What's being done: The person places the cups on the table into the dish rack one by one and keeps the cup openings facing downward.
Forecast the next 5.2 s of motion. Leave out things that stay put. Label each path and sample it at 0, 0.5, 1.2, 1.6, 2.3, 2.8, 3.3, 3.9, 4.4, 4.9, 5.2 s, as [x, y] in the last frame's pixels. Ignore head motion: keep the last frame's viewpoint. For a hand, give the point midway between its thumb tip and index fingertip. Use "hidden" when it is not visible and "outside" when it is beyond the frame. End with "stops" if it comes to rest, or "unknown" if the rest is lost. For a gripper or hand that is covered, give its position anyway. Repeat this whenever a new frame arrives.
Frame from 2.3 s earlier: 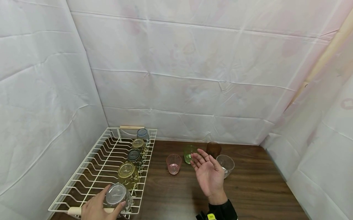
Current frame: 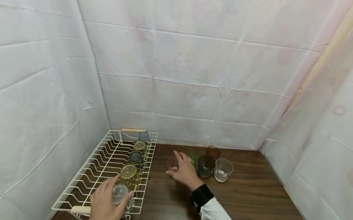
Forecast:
pink glass: [173, 164] [173, 164] [172, 167] [172, 168] [175, 160] [187, 155] [190, 156] [191, 156] [191, 156] [189, 157] [182, 161]
left hand: [123, 186] [122, 189] [120, 191] [121, 191] [124, 189] [127, 189] [129, 190] [130, 190] [134, 189] [153, 171] [170, 161]
right hand: [169, 162] [167, 165] [171, 168] [171, 169] [180, 159] [189, 152] [192, 152] [193, 152] [194, 152] [189, 154] [184, 157]

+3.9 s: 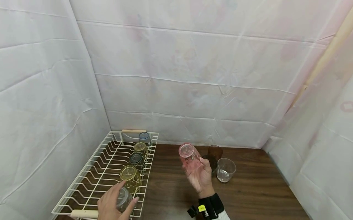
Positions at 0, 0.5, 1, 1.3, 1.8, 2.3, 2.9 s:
pink glass: [190, 157] [191, 157] [188, 159] [181, 162] [179, 163] stops
left hand: [130, 192] [133, 191] [152, 173] [170, 162] [176, 162] stops
right hand: [193, 152] [194, 153] [190, 154] [184, 158] [181, 159] [179, 159] [178, 159]

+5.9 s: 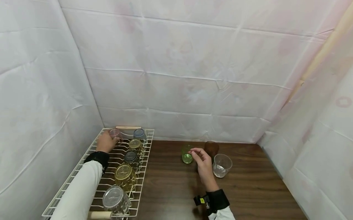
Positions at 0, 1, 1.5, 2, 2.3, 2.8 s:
right hand: [191, 152] [194, 151] [197, 150] [199, 149] [202, 148] [203, 150]

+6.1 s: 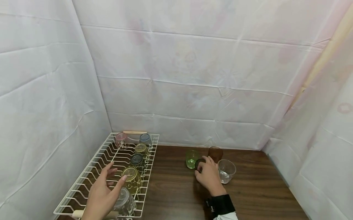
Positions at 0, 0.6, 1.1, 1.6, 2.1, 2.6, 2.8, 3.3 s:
tall smoky gray glass: [201, 166] [200, 167] [200, 167] [197, 171] [191, 169] [203, 154] [203, 154] [199, 155]
left hand: [117, 170] [117, 171] [118, 172] [119, 172] [121, 172] [124, 172] [131, 169] [148, 158]
right hand: [197, 174] [196, 169] [197, 165] [198, 163] [196, 158] [207, 151] [206, 151] [201, 152]

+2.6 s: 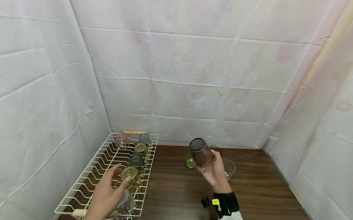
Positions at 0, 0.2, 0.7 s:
left hand: [124, 172] [130, 168] [148, 157]

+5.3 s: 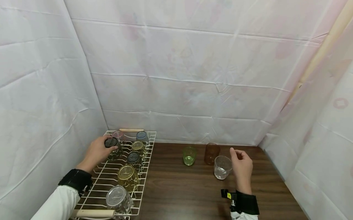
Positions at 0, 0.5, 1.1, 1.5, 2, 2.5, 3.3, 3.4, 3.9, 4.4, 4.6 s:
left hand: [112, 143] [112, 144] [111, 145] [111, 144] [111, 144] [111, 143] [114, 141] [116, 140] [124, 142] [126, 141] [127, 142]
right hand: [232, 151] [230, 152] [227, 152] [226, 151] [227, 152] [225, 153] [220, 157] [220, 158] [220, 161] [220, 160] [221, 158]

